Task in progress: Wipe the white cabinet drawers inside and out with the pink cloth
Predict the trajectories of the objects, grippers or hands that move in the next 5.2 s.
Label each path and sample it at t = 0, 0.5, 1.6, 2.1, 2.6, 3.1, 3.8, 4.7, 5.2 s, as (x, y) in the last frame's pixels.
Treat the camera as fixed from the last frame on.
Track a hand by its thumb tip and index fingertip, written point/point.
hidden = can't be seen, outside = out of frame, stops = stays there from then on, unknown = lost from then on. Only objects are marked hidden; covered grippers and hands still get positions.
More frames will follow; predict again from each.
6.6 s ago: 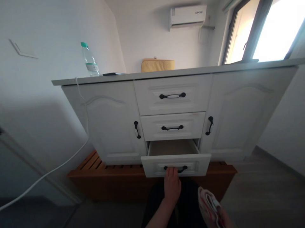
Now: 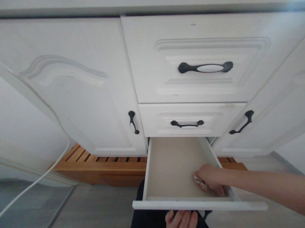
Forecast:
pink patterned cloth: (202, 184) (164, 181) (163, 206) (206, 189) (234, 178) (180, 146) (159, 147) (153, 141) (158, 159)
white drawer with black handle: (183, 181) (185, 187) (187, 187) (188, 181) (182, 149) stops
left hand: (192, 213)/(194, 215) (195, 210)/(195, 213) (187, 214)/(192, 214) (190, 209)/(192, 204) (172, 163)/(179, 150) (155, 199)/(157, 183) (157, 194)/(158, 187) (159, 195)/(160, 188) (155, 193)/(158, 188)
right hand: (213, 186)/(205, 183) (161, 187)/(161, 184) (171, 211)/(158, 212) unknown

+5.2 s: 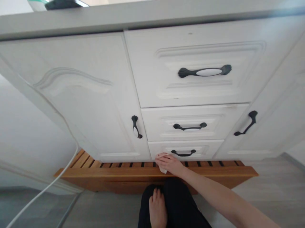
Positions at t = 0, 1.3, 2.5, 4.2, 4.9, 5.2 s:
pink patterned cloth: (162, 163) outside outside (274, 225) outside outside
left hand: (160, 201)/(163, 195) outside/(220, 211) (248, 227)/outside (269, 227)/(255, 195) outside (249, 200)/(260, 195)
right hand: (165, 163)/(156, 163) (242, 227)/(221, 206) outside outside outside outside

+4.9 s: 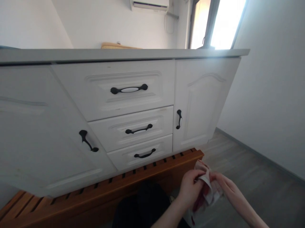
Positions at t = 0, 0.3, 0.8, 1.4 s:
pink patterned cloth: (206, 187) (202, 182) (207, 182) (187, 177)
left hand: (204, 179)/(207, 175) (183, 172)/(189, 166) (181, 161)/(182, 156) (151, 164)/(157, 161)
right hand: (214, 176)/(208, 181) (227, 188)/(221, 175) (243, 187)/(237, 178) (216, 175)/(210, 167)

